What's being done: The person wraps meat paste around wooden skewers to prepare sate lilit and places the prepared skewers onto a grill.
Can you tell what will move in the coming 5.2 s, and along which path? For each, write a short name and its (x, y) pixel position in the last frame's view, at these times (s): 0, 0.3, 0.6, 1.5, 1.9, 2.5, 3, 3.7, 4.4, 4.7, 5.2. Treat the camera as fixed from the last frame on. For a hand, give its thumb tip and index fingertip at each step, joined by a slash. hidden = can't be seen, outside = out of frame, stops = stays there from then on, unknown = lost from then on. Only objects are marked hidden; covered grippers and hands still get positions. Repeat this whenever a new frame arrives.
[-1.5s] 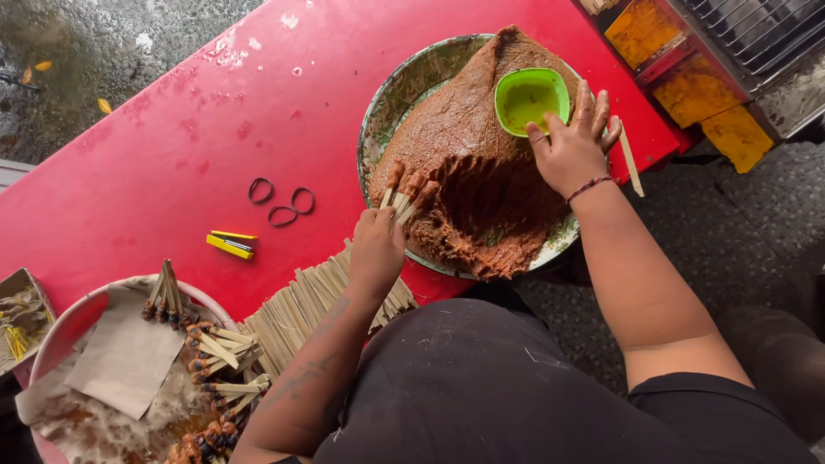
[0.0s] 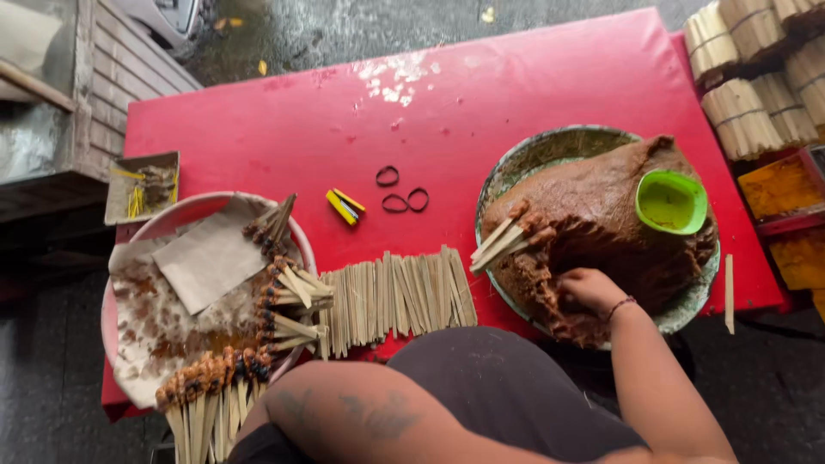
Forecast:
flat bamboo skewer: hidden hidden hidden hidden hidden (413, 254) (540, 284) (551, 305) (517, 257) (509, 248) (496, 257)
right hand: (552, 290)/(555, 288) (567, 289)/(554, 286) (583, 278)/(588, 278) (576, 272)/(579, 271) (576, 272)/(573, 269) (555, 263)/(549, 257) (611, 225)/(583, 260) (641, 238)/(591, 268) (612, 231)/(621, 227) (654, 227)/(656, 236) (536, 272)/(541, 265)

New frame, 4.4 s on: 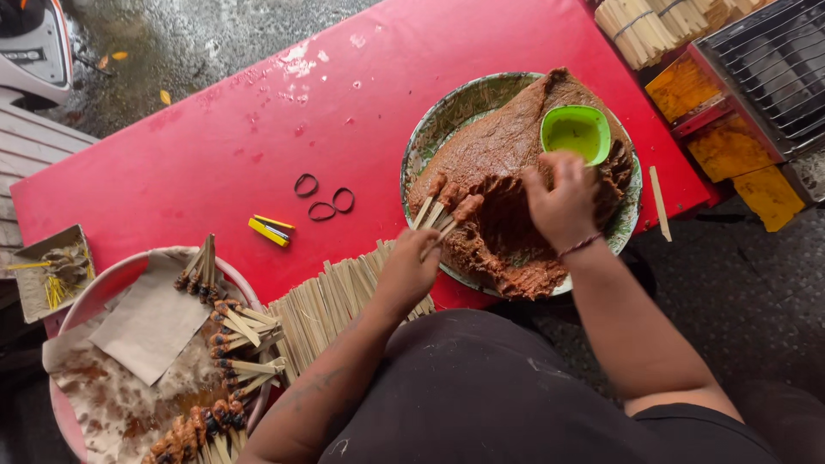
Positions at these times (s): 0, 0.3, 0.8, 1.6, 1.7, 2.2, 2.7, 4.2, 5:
flat bamboo skewer: hidden hidden hidden hidden hidden (344, 288) (434, 280) (503, 249) (515, 242)
left hand: (443, 260)/(446, 248) (432, 249)/(430, 230) (368, 272)/(361, 267) (360, 322)/(349, 307) (356, 321)/(350, 306) (343, 331)/(350, 303) (415, 314)/(432, 301) (497, 284)/(499, 268) (509, 277)/(517, 257)
right hand: (531, 178)/(539, 170) (572, 161)/(578, 168) (482, 233)/(486, 225) (485, 256)/(488, 247) (490, 255)/(489, 247) (515, 221)/(525, 233) (499, 233)/(492, 228) (534, 220)/(515, 205) (543, 216)/(528, 200)

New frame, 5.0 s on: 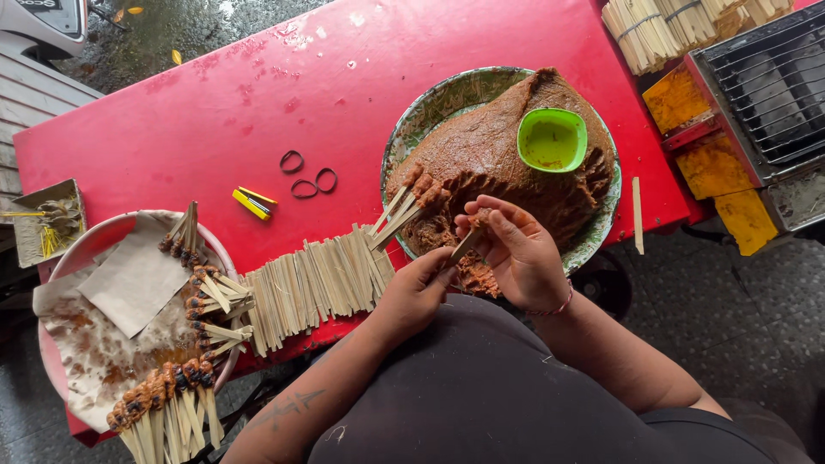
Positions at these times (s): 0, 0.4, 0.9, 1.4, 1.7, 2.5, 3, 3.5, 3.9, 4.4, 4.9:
flat bamboo skewer: (465, 244) (455, 236) (448, 243) (446, 242) (436, 235) (443, 248) (443, 240) (437, 232) stops
left hand: (456, 277)/(466, 258) (443, 269)/(454, 244) (446, 275)/(446, 256) (442, 273)/(442, 253) (431, 269)/(431, 251) (438, 276)/(440, 257) (436, 275)/(439, 257) (430, 263)/(432, 239) (427, 264)/(437, 246) stops
right hand: (493, 222)/(482, 204) (478, 231)/(481, 200) (462, 230)/(469, 206) (469, 227)/(465, 198) (461, 219)/(457, 197) (448, 226)/(464, 213) (456, 217)/(457, 206) (470, 215)/(463, 194) (471, 215)/(465, 190) (458, 219)/(456, 194) (460, 222)/(457, 198)

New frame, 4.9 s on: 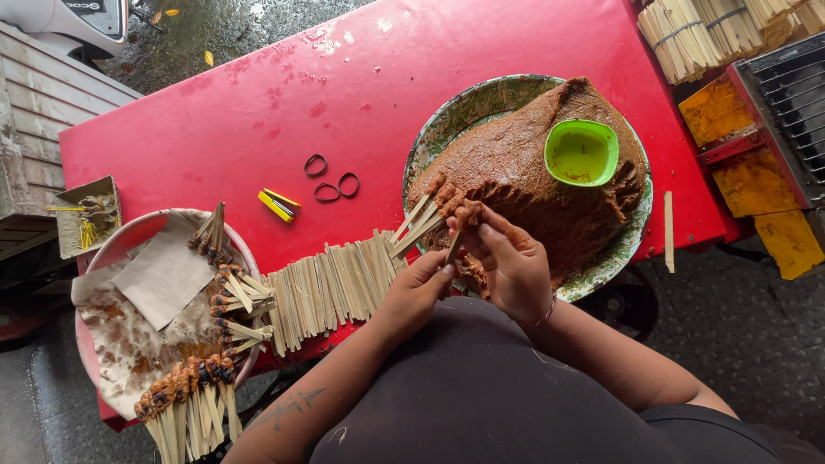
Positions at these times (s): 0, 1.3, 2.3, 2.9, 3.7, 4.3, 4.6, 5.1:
flat bamboo skewer: (455, 242) (457, 238) (452, 242) (457, 237) (458, 236) (424, 225) (425, 224) (418, 233)
left hand: (450, 273)/(460, 260) (448, 265)/(465, 256) (456, 269)/(460, 253) (448, 264)/(458, 248) (453, 267)/(452, 245) (412, 247)/(416, 233) (412, 244)/(415, 228) (368, 252)/(369, 242)
right hand: (483, 234)/(480, 208) (479, 226)/(473, 211) (470, 228)/(468, 214) (466, 225)/(464, 216) (470, 233)/(471, 220) (520, 260)/(525, 260) (561, 201)/(570, 193) (578, 181)/(580, 186)

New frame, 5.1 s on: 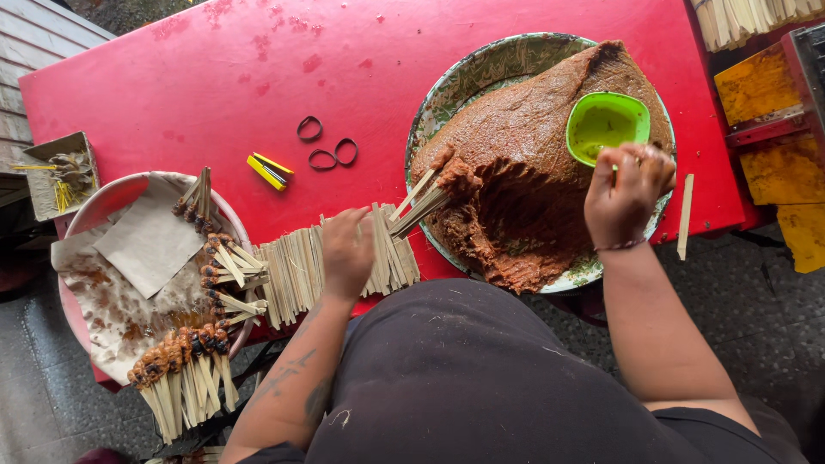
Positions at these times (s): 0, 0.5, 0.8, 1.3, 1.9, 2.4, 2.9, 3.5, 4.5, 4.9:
flat bamboo skewer: hidden hidden hidden hidden (347, 242) (385, 248) (497, 245) (495, 252) (493, 248) (485, 237)
lump of meat paste: hidden hidden hidden (504, 229) (518, 219) (526, 219) (529, 196) hidden hidden (506, 206)
left hand: (370, 229)/(371, 218) (341, 278)/(324, 270) (339, 277)/(330, 266) (330, 279)/(324, 269) (356, 256)/(352, 239) (390, 265)/(414, 263) (481, 268)/(499, 259) (495, 264)/(501, 280) (491, 268)/(493, 293) (482, 266)/(487, 257)
right hand: (604, 162)/(605, 168) (488, 233)/(491, 225) (488, 240)/(491, 235) (504, 221)/(498, 224) (527, 192)/(516, 210) (520, 204)/(509, 199) (558, 156)/(521, 177) (571, 160)/(539, 214) (574, 176)/(544, 215) (529, 207)/(516, 188)

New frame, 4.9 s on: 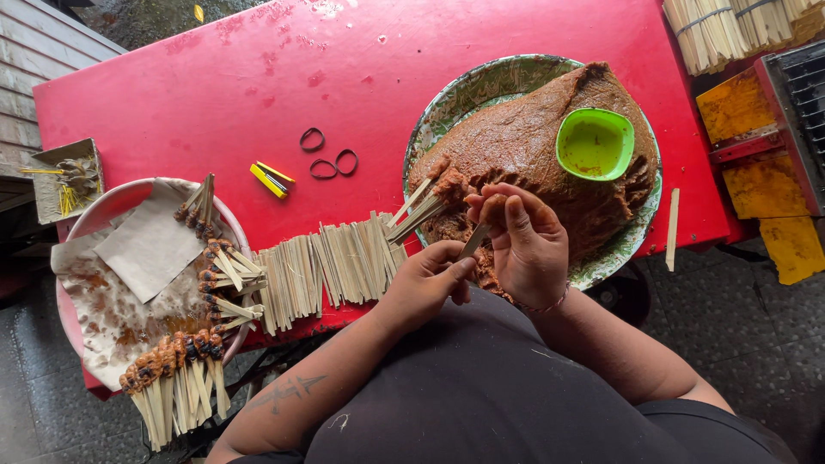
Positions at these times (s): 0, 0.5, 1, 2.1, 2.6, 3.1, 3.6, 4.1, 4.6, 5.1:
flat bamboo skewer: (474, 240) (472, 234) (474, 229) (472, 233) (468, 229) (473, 231) (470, 229) (468, 227) (466, 225) (464, 233)
lump of meat paste: (494, 209) (490, 204) (496, 200) (499, 202) (491, 199) (491, 200) (493, 200) (490, 194) (486, 193) (480, 192)
left hand: (472, 269)/(477, 260) (468, 261)/(479, 247) (460, 259)/(475, 243) (463, 263)/(475, 247) (462, 261)/(470, 241) (467, 264)/(465, 249) (464, 262)/(467, 235) (461, 258)/(468, 234) (454, 256)/(463, 235) (466, 263)/(466, 241)
right hand: (515, 210)/(503, 192) (494, 225)/(502, 191) (507, 216)/(507, 186) (495, 206)/(498, 193) (481, 211)/(495, 183) (500, 208)/(497, 187) (502, 211)/(502, 180) (501, 210)/(500, 185) (498, 211)/(499, 186) (489, 214)/(487, 195)

